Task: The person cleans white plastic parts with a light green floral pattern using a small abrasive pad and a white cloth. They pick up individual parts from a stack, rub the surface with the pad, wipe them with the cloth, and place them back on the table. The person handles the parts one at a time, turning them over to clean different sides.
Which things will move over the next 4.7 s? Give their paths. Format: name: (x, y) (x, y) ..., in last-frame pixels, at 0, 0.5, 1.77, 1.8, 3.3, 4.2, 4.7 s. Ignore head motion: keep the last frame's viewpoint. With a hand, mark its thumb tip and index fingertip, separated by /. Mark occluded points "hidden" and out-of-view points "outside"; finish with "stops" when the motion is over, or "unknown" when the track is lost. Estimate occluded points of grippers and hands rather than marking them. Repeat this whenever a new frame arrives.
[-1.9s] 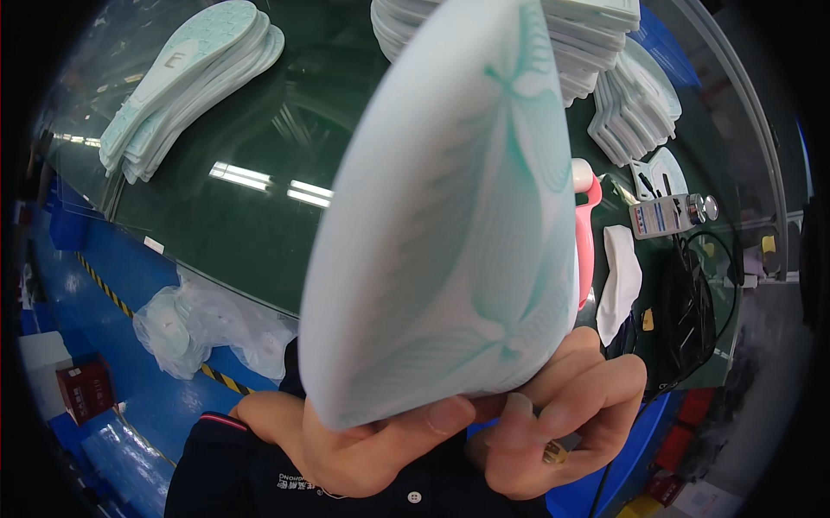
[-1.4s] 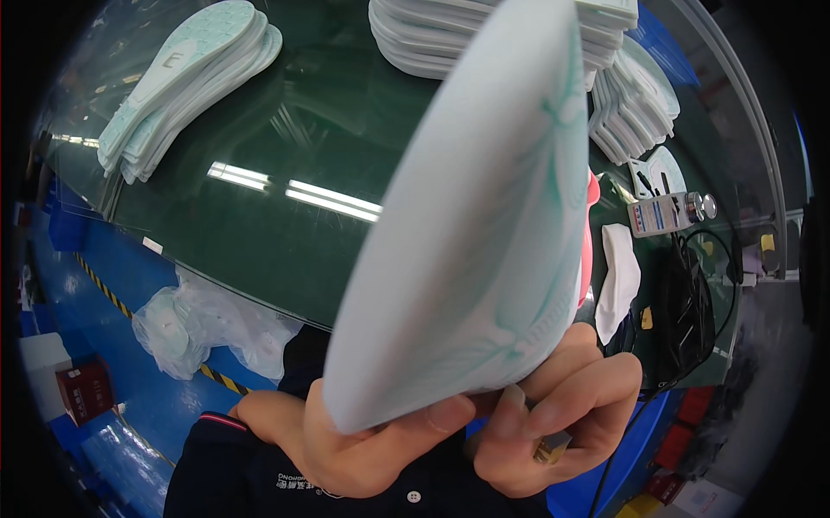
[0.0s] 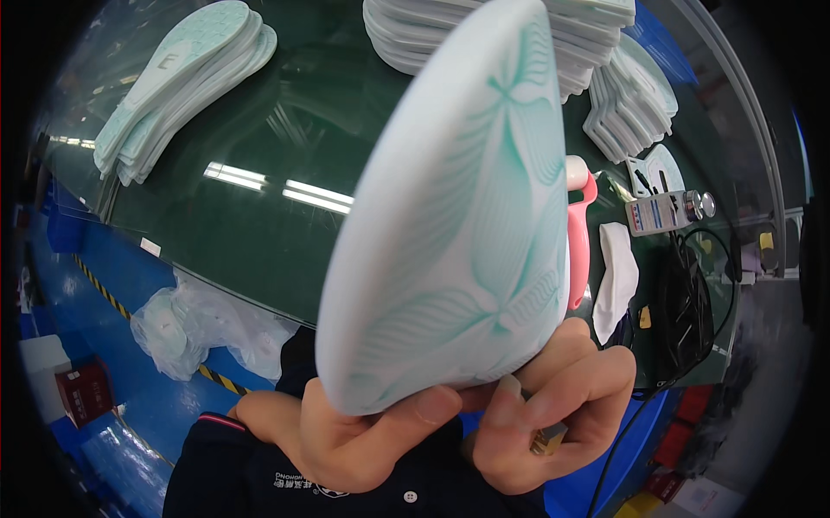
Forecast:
white plastic paddle-shaped part with green floral pattern: (456, 246) (439, 243) (552, 268) (568, 254) (639, 346) (575, 310) (601, 334)
small tan abrasive pad: (519, 387) (556, 397) hidden hidden hidden hidden hidden
left hand: (429, 399)/(441, 345) (422, 399)/(436, 333) (406, 223)/(489, 153) (433, 283)/(483, 152) (431, 473)/(430, 278) (554, 410)/(466, 12) (464, 514)/(518, 260)
right hand: (475, 397)/(509, 405) (531, 403)/(576, 401) (628, 317)/(593, 279) (629, 315)/(595, 277) (620, 437)/(633, 351) (551, 419)/(571, 334) (590, 416)/(587, 332)

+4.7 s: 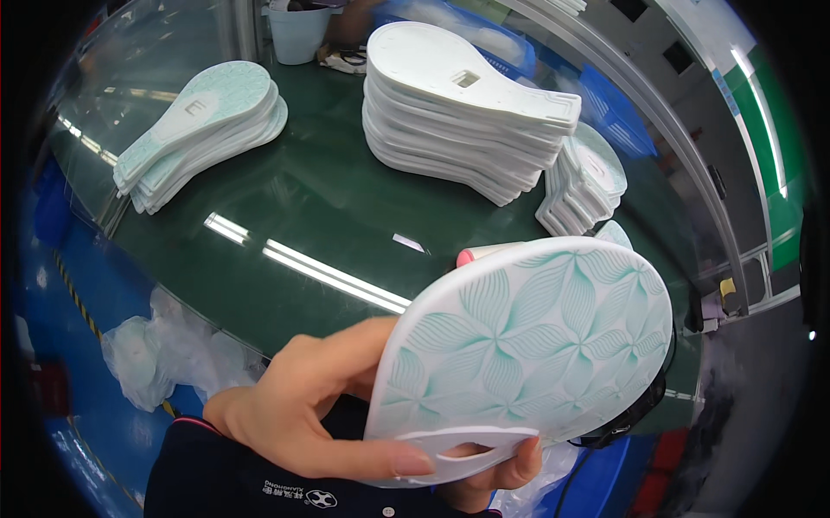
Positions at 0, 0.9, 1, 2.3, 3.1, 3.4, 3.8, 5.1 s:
white plastic paddle-shaped part with green floral pattern: (516, 369) (507, 380) (507, 380) (460, 337) (465, 328) (503, 313) (503, 323) (433, 302)
left hand: (416, 445)/(442, 315) (396, 446)/(399, 384) (396, 446)/(399, 383) (355, 357)/(343, 264) (370, 351)/(353, 268) (400, 365)/(371, 293) (401, 381)/(363, 303) (356, 311)/(369, 261)
right hand: (527, 442)/(521, 378) (504, 462)/(508, 392) (505, 461)/(509, 391) (506, 463)/(522, 382) (572, 400)/(552, 337) (632, 334)/(638, 283) (631, 338)/(634, 290) (603, 283)/(657, 279)

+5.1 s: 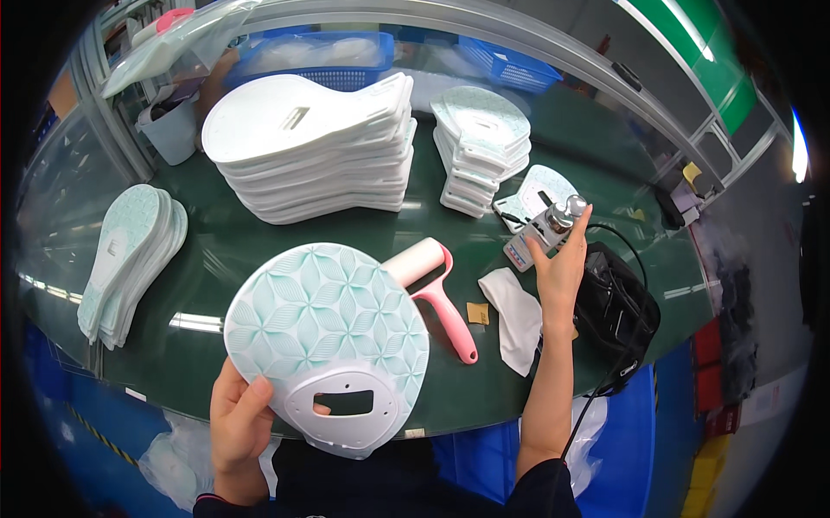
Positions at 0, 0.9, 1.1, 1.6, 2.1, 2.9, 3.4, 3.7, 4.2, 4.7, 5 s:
white plastic paddle-shaped part with green floral pattern: (329, 347) (310, 363) (314, 365) (280, 383) (295, 379) (277, 366) (319, 375) (321, 341) (341, 291) (350, 301) (348, 310)
white cloth: (514, 317) (565, 253) (571, 258) (573, 255) (421, 314) (533, 312) (530, 311) stops
left hand: (260, 382)/(265, 333) (245, 392)/(254, 342) (252, 413)/(258, 354) (238, 447)/(248, 382) (255, 444)/(278, 379) (201, 437)/(219, 362) (221, 456)/(241, 377) (211, 441)/(230, 366) (234, 392)/(243, 312) (239, 411)/(251, 330) (235, 413)/(252, 333)
right hand: (534, 241)/(592, 210) (575, 216)/(581, 209) (573, 213)/(578, 205) (574, 208)/(579, 203) (411, 302)/(409, 277) (547, 274)/(561, 256) (496, 359)/(479, 305) (522, 346)/(525, 293) (556, 280)/(560, 231) (564, 283)/(565, 236) (552, 280)/(547, 232)

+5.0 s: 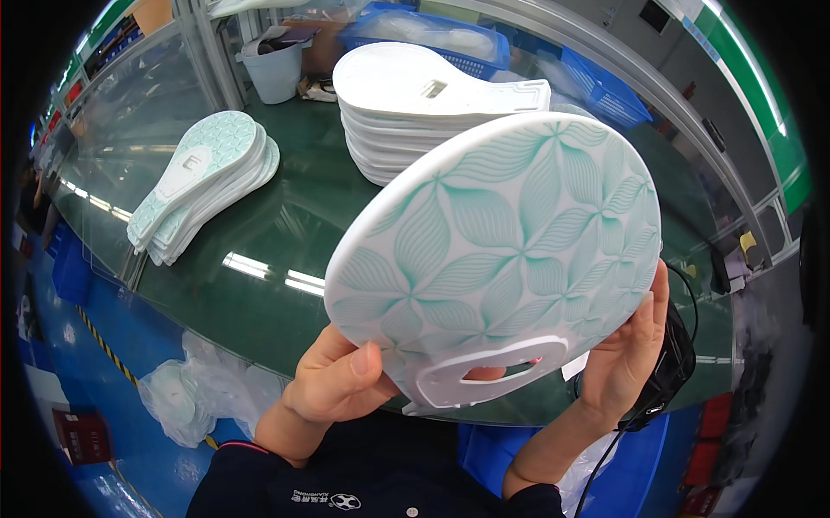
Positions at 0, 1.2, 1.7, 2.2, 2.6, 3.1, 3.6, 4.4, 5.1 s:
white plastic paddle-shaped part with green floral pattern: (497, 272) (649, 169) (573, 276) (556, 286) (524, 318) (493, 309) (405, 333) (483, 224) (465, 265)
white plastic paddle-shaped part with green floral pattern: (618, 226) (618, 226) (618, 226) (621, 234) (622, 227) (667, 156) (344, 209) (348, 244) (348, 244)
left hand: (352, 352)/(398, 271) (668, 138)/(659, 124) (677, 150)/(657, 166) (611, 229)/(601, 210) (622, 209)/(618, 203) (686, 117)/(669, 111) (246, 154)/(295, 114) (400, 269)/(403, 209) (388, 320)/(399, 264)
right hand: (649, 292)/(647, 253) (624, 311)/(589, 242) (586, 314)/(554, 274) (560, 321)/(523, 286) (530, 351)/(486, 322) (514, 364)/(465, 337) (416, 358)/(378, 341) (581, 265)/(584, 232) (575, 279)/(567, 247)

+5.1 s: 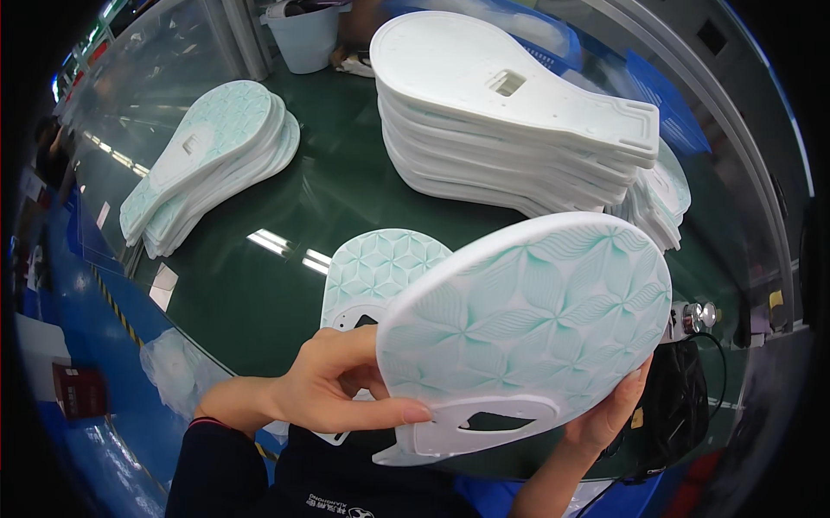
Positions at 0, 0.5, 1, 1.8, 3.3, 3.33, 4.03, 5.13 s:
white plastic paddle-shaped part with green floral pattern: (521, 343) (523, 335) (506, 329) (507, 345) (506, 349) (506, 349) (508, 350) (498, 366)
left hand: (414, 411)/(439, 343) (412, 422)/(443, 329) (401, 377)/(415, 316) (384, 407)/(400, 340) (379, 389)/(403, 332) (379, 389)/(402, 332) (377, 388)/(402, 334) (380, 412)/(398, 357)
right hand: (637, 376)/(633, 322) (637, 368)/(632, 318) (628, 365)/(628, 315) (618, 353)/(609, 317) (616, 373)/(621, 318) (615, 373)/(621, 319) (617, 376)/(624, 322) (604, 366)/(591, 315)

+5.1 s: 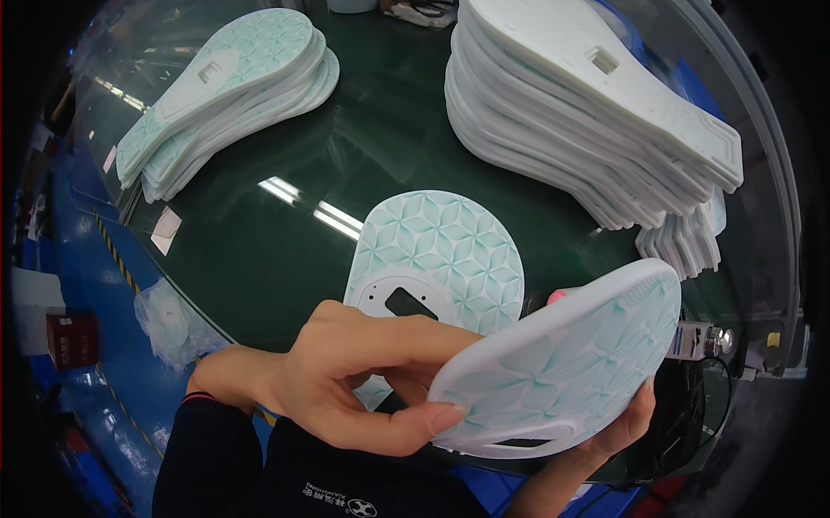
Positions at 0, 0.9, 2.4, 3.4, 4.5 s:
white plastic paddle-shaped part with green floral pattern: (558, 369) (552, 380) (676, 417) (665, 386) (575, 353)
white plastic paddle-shaped part with green floral pattern: (431, 272) (431, 272) (484, 414) (519, 506) (407, 424)
left hand: (447, 430)/(472, 361) (443, 410)/(491, 352) (362, 437)/(379, 316) outside/(433, 395) (381, 462)/(373, 366)
right hand: (645, 379)/(634, 322) (636, 387)/(619, 330) (692, 404)/(706, 360) (670, 398)/(665, 359) (599, 423)/(614, 355)

